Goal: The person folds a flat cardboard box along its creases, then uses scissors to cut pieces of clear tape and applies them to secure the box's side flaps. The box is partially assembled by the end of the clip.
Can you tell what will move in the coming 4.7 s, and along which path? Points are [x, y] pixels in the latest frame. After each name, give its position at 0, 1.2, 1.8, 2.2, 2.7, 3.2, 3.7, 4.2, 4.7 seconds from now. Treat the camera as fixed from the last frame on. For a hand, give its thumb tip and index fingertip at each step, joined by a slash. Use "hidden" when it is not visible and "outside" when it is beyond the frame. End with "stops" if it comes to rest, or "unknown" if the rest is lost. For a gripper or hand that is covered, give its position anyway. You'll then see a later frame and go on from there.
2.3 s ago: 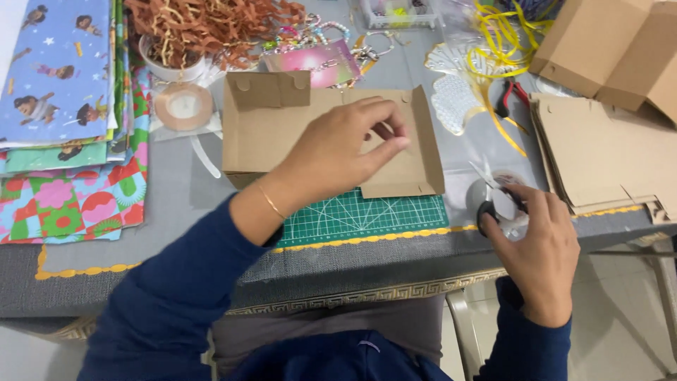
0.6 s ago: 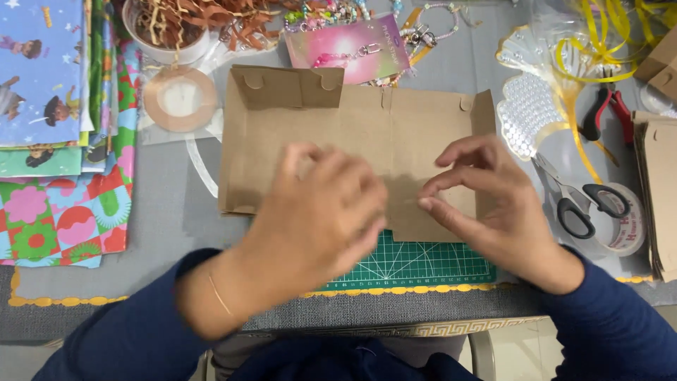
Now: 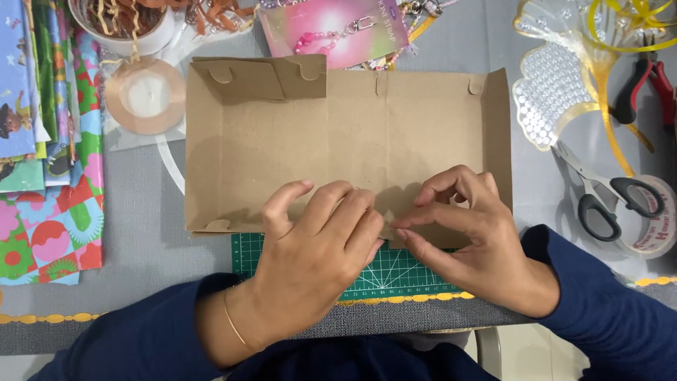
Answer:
left hand: [373, 215]/[361, 230] [370, 215]/[369, 239] [372, 219]/[370, 239] [371, 216]/[371, 236] [364, 214]/[372, 232] [365, 217]/[369, 235] [361, 219]/[365, 238] [370, 216]/[369, 238] [357, 221]/[363, 242]
right hand: [401, 232]/[399, 224] [398, 234]/[399, 232] [397, 236]/[396, 232] [397, 240]/[396, 230] [412, 218]/[398, 225] [399, 234]/[397, 226] [395, 233]/[398, 230] [391, 238]/[392, 228] [391, 226]/[399, 234]

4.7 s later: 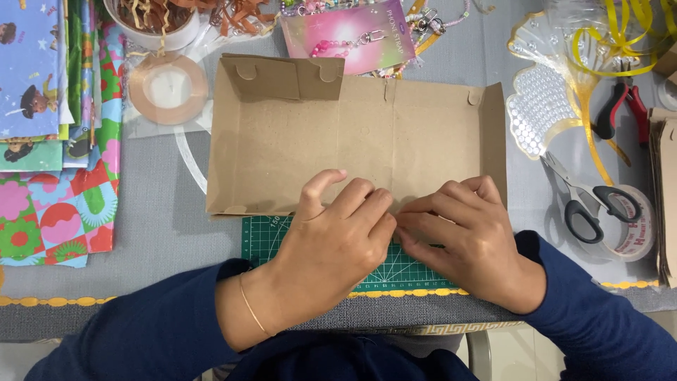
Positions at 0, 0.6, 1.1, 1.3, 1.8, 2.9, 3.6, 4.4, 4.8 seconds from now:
brown cardboard box with lid: [358, 146] [358, 148] [357, 148] [356, 148] [354, 151] [315, 184] [324, 197] [316, 197] [319, 193]
left hand: [367, 212]/[372, 232] [354, 211]/[363, 228] [349, 206]/[356, 228] [344, 203]/[353, 226] [350, 227]/[351, 218] [328, 255]/[331, 267] [330, 281]/[329, 289] [318, 262]/[315, 280] [321, 251]/[314, 267]
right hand: [396, 219]/[404, 226] [396, 219]/[401, 223] [390, 217]/[391, 221] [397, 225]/[391, 210] [392, 235]/[395, 212] [353, 238]/[352, 241] [337, 249]/[347, 245] [340, 247]/[334, 244] [338, 276]/[331, 247]

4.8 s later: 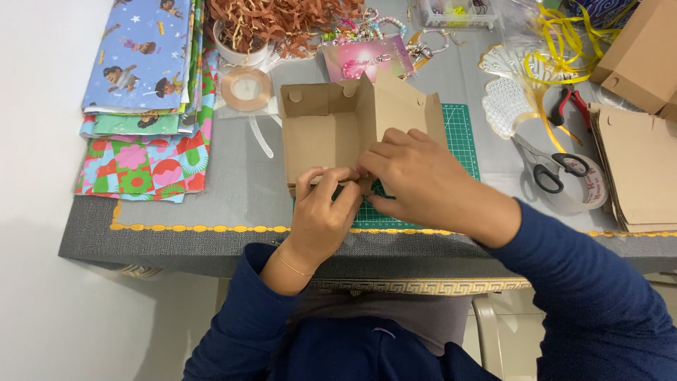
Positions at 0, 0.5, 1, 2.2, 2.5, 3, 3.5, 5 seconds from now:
brown cardboard box with lid: [362, 138] [363, 136] [363, 141] [336, 157] [330, 148] [325, 140] [323, 147] [348, 151]
left hand: [361, 183]/[357, 192] [357, 188]/[358, 176] [351, 186]/[372, 174] [386, 252]/[393, 206] [326, 215]/[349, 186] [325, 175]/[324, 178] [317, 178]/[318, 183] [365, 191]/[355, 196]
right hand: [374, 198]/[370, 176] [376, 185]/[370, 179] [394, 136]/[384, 130] [398, 212]/[387, 185] [401, 189]/[396, 166] [407, 187]/[404, 190] [404, 196]/[401, 197] [367, 206]/[369, 219]

